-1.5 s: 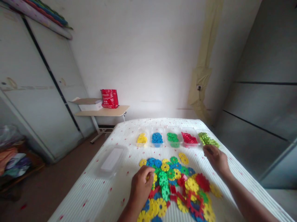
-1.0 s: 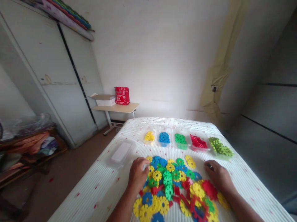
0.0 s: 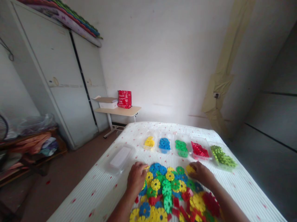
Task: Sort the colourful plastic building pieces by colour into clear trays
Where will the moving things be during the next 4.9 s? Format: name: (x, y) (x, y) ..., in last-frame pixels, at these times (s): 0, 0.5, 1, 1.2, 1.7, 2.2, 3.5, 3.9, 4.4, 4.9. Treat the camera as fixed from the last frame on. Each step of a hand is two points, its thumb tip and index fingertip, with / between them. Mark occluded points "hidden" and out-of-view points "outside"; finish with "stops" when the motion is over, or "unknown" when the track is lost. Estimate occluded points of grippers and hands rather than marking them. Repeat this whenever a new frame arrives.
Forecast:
yellow snowflake disc: (190, 170) (169, 150) hidden hidden hidden hidden hidden hidden hidden hidden
yellow snowflake disc: (155, 184) (155, 184) (155, 184) (155, 184) (155, 184) (144, 184) hidden hidden hidden hidden
blue snowflake disc: (198, 187) (198, 187) (198, 187) (198, 187) (198, 187) (198, 187) (198, 187) (199, 186) (187, 175) (189, 173)
left hand: (143, 170)/(149, 166) (141, 166)/(142, 162) (140, 167)/(142, 163) (141, 166)/(143, 162) (144, 179)/(149, 172) (144, 183)/(147, 178) (140, 170)/(142, 170) stops
right hand: (192, 173)/(191, 170) (169, 151)/(169, 152) (177, 146)/(176, 147) (204, 166)/(202, 166) (212, 174)/(212, 173) (212, 174)/(211, 174) (202, 180)/(199, 179) (206, 188)/(203, 186) (189, 180)/(185, 175) (189, 178)/(188, 174)

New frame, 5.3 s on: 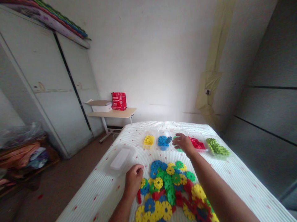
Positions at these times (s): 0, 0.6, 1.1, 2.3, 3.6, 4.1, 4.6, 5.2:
yellow snowflake disc: (142, 183) (142, 183) (142, 183) (151, 173) (150, 158) hidden hidden hidden
left hand: (141, 169)/(144, 168) (142, 170)/(144, 169) (140, 184)/(143, 174) (149, 171)/(152, 171) (150, 155)/(150, 152) (146, 155)/(146, 154) (141, 168)/(142, 167) (141, 168)/(142, 167)
right hand: (172, 140)/(172, 138) (208, 163)/(208, 164) (209, 166)/(207, 166) (209, 166)/(207, 166) (208, 165)/(207, 165) (208, 166)/(205, 166) (191, 177)/(184, 171) (200, 181)/(189, 177)

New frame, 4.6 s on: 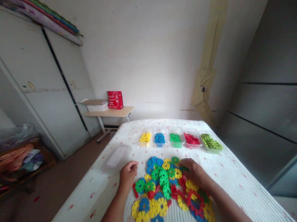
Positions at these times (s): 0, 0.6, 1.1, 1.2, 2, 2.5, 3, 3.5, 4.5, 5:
blue snowflake disc: hidden hidden (183, 169) (184, 169) (183, 163) (178, 168) (177, 169) (179, 165) hidden hidden
right hand: (186, 171)/(179, 166) (194, 175)/(184, 172) (187, 171)/(184, 168) (185, 173)/(183, 168) (184, 166)/(183, 164) (182, 173)/(176, 168) (181, 175)/(179, 171) (182, 169)/(185, 168) (199, 150)/(198, 151) (216, 185)/(208, 174)

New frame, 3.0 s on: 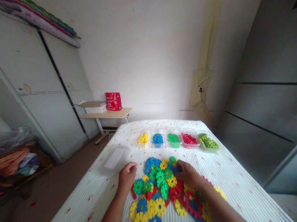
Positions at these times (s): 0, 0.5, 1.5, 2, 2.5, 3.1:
red snowflake disc: (205, 185) (205, 185) (205, 185) (205, 185) (200, 183) (188, 161)
left hand: (136, 167)/(138, 166) (136, 166)/(138, 166) (136, 167)/(138, 166) (137, 166)/(138, 165) (150, 221)/(151, 188) (148, 193)/(147, 171)
right hand: (178, 175)/(177, 171) (179, 169)/(182, 168) (196, 149)/(196, 151) (213, 184)/(206, 173) (204, 190)/(197, 179) (190, 167)/(187, 154)

